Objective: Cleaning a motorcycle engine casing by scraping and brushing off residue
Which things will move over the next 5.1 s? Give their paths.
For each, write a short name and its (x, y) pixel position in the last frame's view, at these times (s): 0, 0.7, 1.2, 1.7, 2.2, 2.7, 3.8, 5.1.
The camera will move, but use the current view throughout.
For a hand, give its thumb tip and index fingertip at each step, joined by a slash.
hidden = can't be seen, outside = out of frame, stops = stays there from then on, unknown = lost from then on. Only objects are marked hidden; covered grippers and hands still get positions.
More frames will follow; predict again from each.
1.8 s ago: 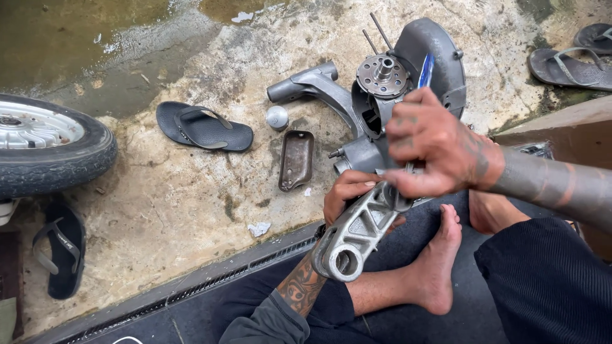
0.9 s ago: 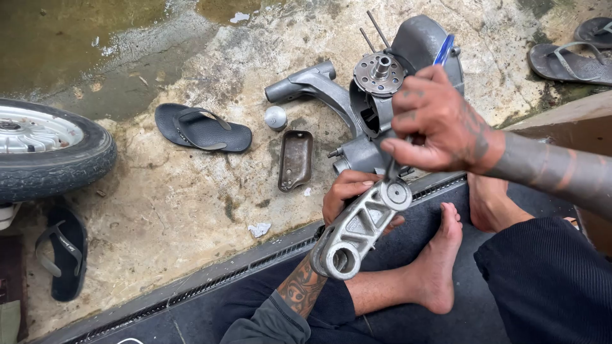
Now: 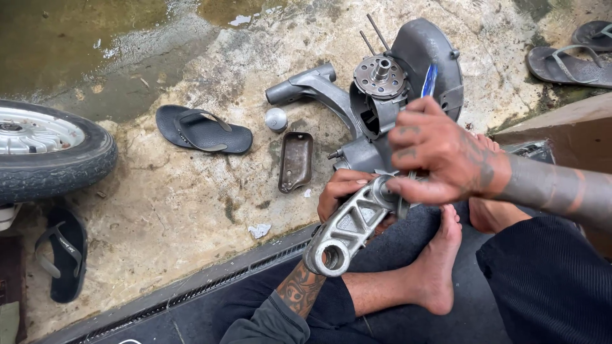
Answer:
silver metal suspension link with axle: (356, 225) (353, 226) (357, 225) (356, 225) (355, 215) (342, 195) (365, 186) (354, 179)
blue and white toothbrush: (418, 132) (421, 112) (415, 117) (413, 117) (411, 110) (406, 117) (405, 133) (399, 157)
left hand: (395, 219)/(360, 185) (395, 220)/(358, 185) (399, 219)/(363, 186) (397, 221)/(364, 185) (391, 216)/(363, 181) (365, 220)/(350, 159) (383, 209)/(390, 185) (355, 198)/(366, 165)
right hand: (387, 174)/(408, 166) (388, 161)/(416, 151) (383, 165)/(410, 155) (374, 168)/(405, 157) (377, 157)/(399, 155) (370, 173)/(398, 160) (376, 188)/(399, 173) (371, 200)/(398, 187)

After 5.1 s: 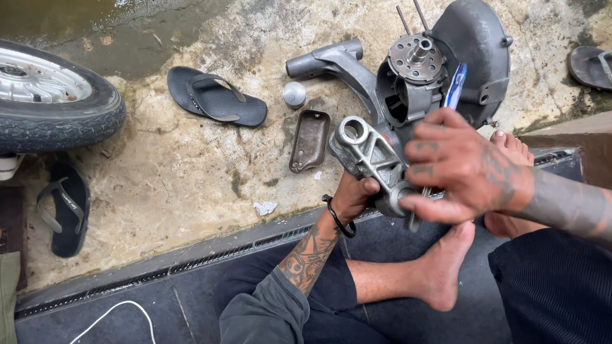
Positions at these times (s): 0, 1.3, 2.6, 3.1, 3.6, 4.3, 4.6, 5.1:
silver metal suspension link with axle: (375, 164) (383, 182) (393, 185) (399, 195) (395, 187) (405, 195) (406, 198) (406, 191)
blue and white toothbrush: (437, 145) (457, 116) (471, 80) (468, 86) (459, 99) (475, 70) (471, 62) (463, 95)
left hand: (376, 184)/(388, 152) (383, 204)/(397, 163) (397, 210)/(405, 174) (401, 218)/(413, 186) (392, 205)/(411, 179) (403, 215)/(415, 194) (410, 220)/(422, 195) (412, 214)/(424, 176)
right hand: (400, 189)/(429, 178) (404, 161)/(440, 152) (402, 136)/(435, 127) (406, 150)/(438, 136) (399, 153)/(432, 136) (404, 133)/(435, 125) (400, 130)/(432, 119) (413, 143)/(442, 131)

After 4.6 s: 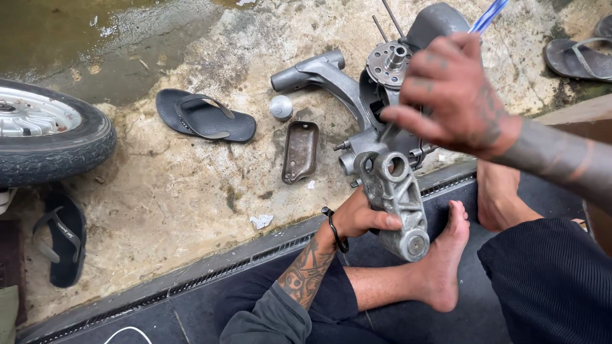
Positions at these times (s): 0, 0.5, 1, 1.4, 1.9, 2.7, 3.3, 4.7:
silver metal suspension link with axle: (396, 203) (395, 196) (393, 185) (399, 195) (410, 194) (405, 183) (394, 178) (344, 171)
blue and white toothbrush: (442, 69) (439, 100) (459, 72) (422, 136) (434, 120) (466, 84) (432, 158) (453, 175)
left hand: (400, 225)/(412, 199) (403, 219)/(412, 180) (415, 216)/(393, 169) (417, 232)/(400, 182) (422, 230)/(388, 178) (419, 214)/(380, 174) (411, 217)/(383, 170) (312, 158)/(328, 146)
right hand: (380, 138)/(411, 125) (395, 150)/(423, 136) (420, 76)/(451, 94) (403, 158)/(418, 161) (410, 182)/(421, 175) (476, 161)/(484, 133) (399, 199)/(401, 166) (478, 197)/(462, 185)

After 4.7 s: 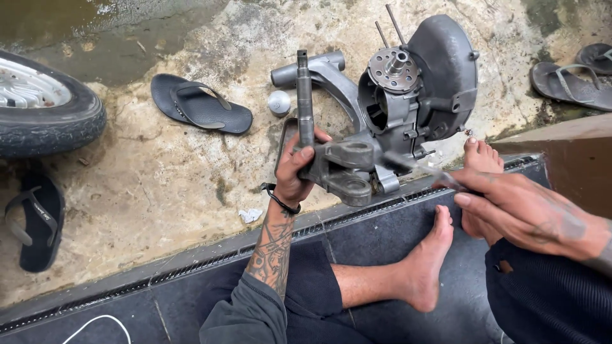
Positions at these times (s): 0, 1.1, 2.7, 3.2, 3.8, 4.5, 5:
silver metal suspension link with axle: (339, 164) (347, 154) (359, 157) (360, 154) (360, 153) (365, 160) (354, 165)
blue and white toothbrush: (442, 176) (443, 151) (430, 151) (438, 141) (445, 144) (442, 161) (429, 166)
left hand: (310, 149)/(325, 139) (324, 142)/(333, 138) (334, 145)/(341, 145) (337, 144)/(343, 142) (339, 146)/(343, 142) (342, 156)/(346, 142) (330, 160)/(337, 143)
right hand: (464, 198)/(449, 186) (449, 163)/(437, 156) (430, 160)/(424, 144) (445, 155)/(442, 139) (443, 156)/(439, 142) (424, 162)/(422, 152) (455, 168)/(410, 155)

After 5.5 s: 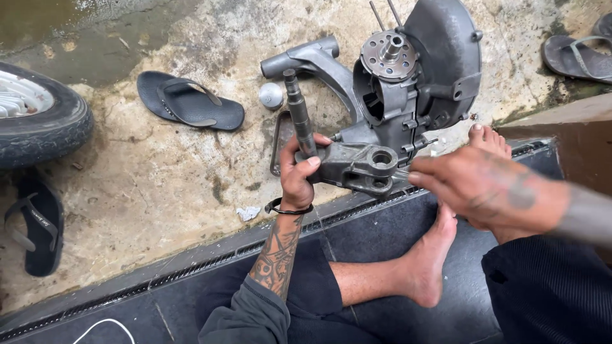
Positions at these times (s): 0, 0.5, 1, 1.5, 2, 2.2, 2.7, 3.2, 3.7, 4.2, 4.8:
blue and white toothbrush: (426, 180) (426, 184) (413, 187) (418, 190) (437, 183) (419, 201) (433, 193) (420, 198) (424, 196) (427, 188) (423, 197)
right hand: (415, 174)/(434, 175) (417, 182)/(439, 191) (400, 190)/(419, 200) (413, 191)/(401, 187) (429, 174)/(439, 189) (404, 187)/(404, 209) (424, 185)/(423, 220) (403, 185)/(400, 208) (408, 195)/(414, 212) (422, 191)/(423, 213) (413, 196)/(414, 207)

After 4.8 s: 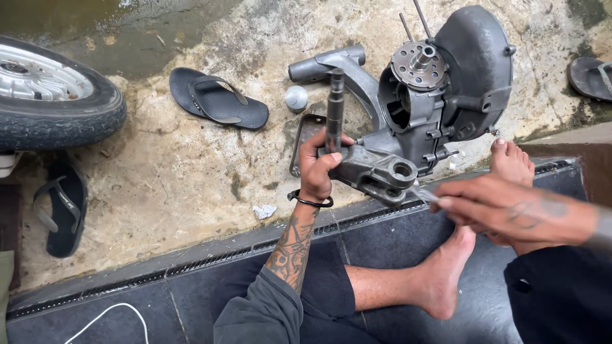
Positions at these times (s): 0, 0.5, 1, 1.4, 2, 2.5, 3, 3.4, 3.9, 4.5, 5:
silver metal suspension link with axle: (368, 170) (366, 168) (376, 176) (375, 171) (360, 171) (374, 169) (379, 161) (386, 154) (386, 158) (387, 153) (390, 151)
blue and white toothbrush: (445, 203) (452, 193) (437, 202) (435, 196) (453, 193) (443, 179) (465, 159) (473, 148) (457, 156) (477, 136) (485, 130)
left hand: (339, 159)/(351, 143) (336, 158)/(350, 141) (344, 166)/(359, 150) (346, 160)/(359, 147) (332, 157)/(346, 141) (348, 152)/(363, 147) (351, 149)/(362, 149) (362, 141)/(345, 132) (365, 143)/(371, 146) (362, 140)/(366, 146) (363, 142)/(368, 142)
right hand: (435, 201)/(434, 212) (458, 196)/(440, 199) (432, 186)/(422, 197) (456, 154)/(480, 162) (480, 177)/(503, 127) (434, 188)/(439, 183) (456, 181)/(442, 164) (469, 160)/(455, 145) (468, 161)/(446, 146) (497, 146)/(478, 121) (499, 137)/(485, 122)

